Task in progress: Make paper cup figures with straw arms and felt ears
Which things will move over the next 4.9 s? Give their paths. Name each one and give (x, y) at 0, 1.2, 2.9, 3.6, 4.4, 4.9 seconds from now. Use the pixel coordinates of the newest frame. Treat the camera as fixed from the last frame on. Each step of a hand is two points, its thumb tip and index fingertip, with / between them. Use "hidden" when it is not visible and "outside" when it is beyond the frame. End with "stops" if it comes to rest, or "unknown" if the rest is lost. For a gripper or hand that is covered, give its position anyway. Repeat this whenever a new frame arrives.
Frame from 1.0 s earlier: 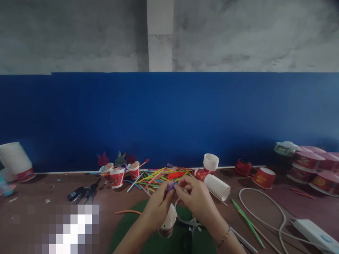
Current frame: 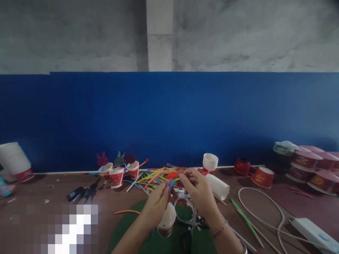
blue and purple straw bundle: (171, 183) (170, 185) (175, 192) (170, 187) (164, 182) (165, 183)
small clear tape roll: hidden hidden (178, 196) (171, 188) stops
left hand: (172, 185)/(174, 195) (169, 188)/(174, 196) (174, 192)/(171, 205) unknown
right hand: (178, 175)/(181, 181) (171, 184)/(177, 191) (174, 205)/(170, 191) (172, 189)/(168, 173) (169, 192)/(170, 188) (171, 194)/(169, 187)

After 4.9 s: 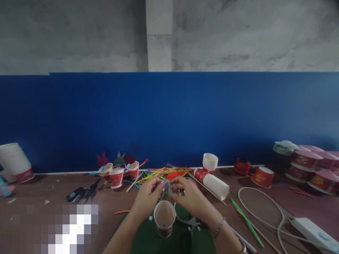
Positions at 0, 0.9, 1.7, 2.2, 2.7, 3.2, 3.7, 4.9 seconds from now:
blue and purple straw bundle: (165, 183) (178, 204) (170, 188) (160, 182) (161, 181) (161, 182) (168, 184) (155, 193)
small clear tape roll: (169, 190) (174, 187) (175, 187) (168, 198) (164, 192) (165, 195) (171, 200) (171, 198)
black-handled scissors: (192, 229) (192, 229) (192, 229) (192, 229) (194, 227) (202, 218) (187, 193) (186, 197)
left hand: (166, 182)/(166, 188) (179, 205)/(174, 207) (173, 198)/(171, 201) (164, 182)/(165, 187) (163, 181)/(165, 183) (162, 184)/(165, 182) (171, 185)/(173, 185) (167, 178)/(169, 187)
right hand: (170, 194)/(169, 187) (175, 187)/(169, 177) (174, 193)/(170, 171) (182, 199)/(173, 178) (194, 239)/(196, 217) (213, 229)/(198, 217) (195, 201)/(183, 191) (193, 206)/(185, 196)

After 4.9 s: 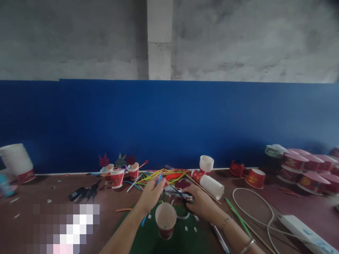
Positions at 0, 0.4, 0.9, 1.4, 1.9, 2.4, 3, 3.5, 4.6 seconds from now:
red and white paper cup: (166, 220) (166, 220) (166, 220) (166, 220) (166, 220) (166, 220) (166, 220) (170, 215) (167, 212)
blue and purple straw bundle: (155, 190) (151, 197) (156, 207) (169, 203) (165, 198) (169, 197) (173, 199) (179, 195) (176, 207)
black-handled scissors: (183, 195) (186, 194) (185, 201) (186, 203) (187, 207) (189, 212) stops
left hand: (166, 177)/(168, 186) (159, 176)/(164, 178) (158, 177)/(168, 175) (171, 182)/(172, 185) (169, 181)/(167, 186) (169, 176)/(167, 183) (173, 178)/(174, 175) (170, 205)/(172, 201) (173, 224)/(169, 202)
right hand: (190, 204)/(182, 195) (189, 200)/(183, 190) (189, 210)/(185, 200) (165, 200)/(166, 201) (172, 200)/(169, 200) (168, 191)/(170, 196) (168, 187)/(168, 188) (179, 181)/(178, 179) (182, 207)/(178, 206)

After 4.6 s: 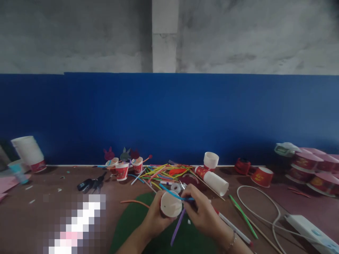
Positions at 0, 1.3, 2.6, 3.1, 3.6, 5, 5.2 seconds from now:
blue and purple straw bundle: (180, 202) (173, 203) (173, 203) (174, 203) (174, 203) (177, 211) (177, 208)
left hand: (176, 218)/(172, 197) (174, 214)/(171, 195) (175, 210)/(170, 193) (173, 209)/(168, 192) (173, 210)/(168, 193) (175, 214)/(172, 196) (177, 215)/(172, 193)
right hand: (186, 202)/(182, 201) (176, 204)/(167, 202) (175, 202)/(169, 202) (176, 204)/(168, 201) (175, 203)/(167, 200) (167, 192)/(161, 194) (170, 191)/(168, 183)

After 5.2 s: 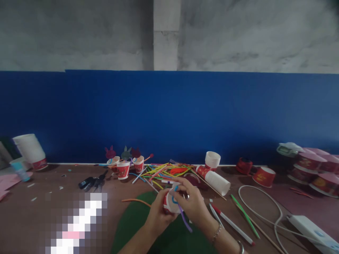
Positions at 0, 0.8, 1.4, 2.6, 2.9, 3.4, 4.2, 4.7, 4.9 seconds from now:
blue and purple straw bundle: (180, 208) hidden hidden hidden hidden hidden hidden (179, 201) (181, 202)
left hand: (179, 214)/(174, 193) (179, 222)/(174, 196) (180, 222)/(176, 197) (178, 217)/(176, 196) (175, 216)/(175, 195) (176, 217)/(176, 195) (170, 208)/(173, 193) (167, 207)/(172, 192) (166, 208)/(173, 193)
right hand: (172, 190)/(170, 182) (176, 206)/(172, 211) (176, 204)/(173, 213) (178, 203)/(172, 207) (176, 203)/(170, 205) (176, 204)/(171, 207) (170, 203)/(171, 207) (176, 200)/(173, 200) (176, 199)/(174, 201)

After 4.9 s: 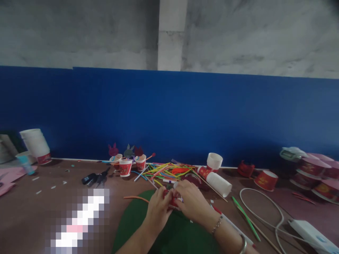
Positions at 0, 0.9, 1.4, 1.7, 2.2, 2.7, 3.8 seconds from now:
red and white paper cup: (174, 200) (174, 200) (175, 203) (174, 202) (174, 202) (169, 194) (167, 198)
blue and purple straw bundle: (182, 202) (186, 207) hidden hidden hidden (181, 196) (179, 204)
black-handled scissors: (187, 188) (187, 188) (187, 188) (187, 188) (187, 188) (187, 188) (192, 210)
left hand: (167, 207)/(174, 192) (165, 207)/(173, 191) (167, 208)/(173, 193) (166, 209)/(173, 193) (167, 208)/(174, 194) (170, 202)/(167, 186) (169, 217)/(168, 191)
right hand: (178, 198)/(175, 199) (180, 187)/(175, 191) (178, 199)/(176, 197) (177, 199)/(176, 199) (178, 201)/(176, 199) (196, 190)/(195, 195) (193, 210)/(181, 208)

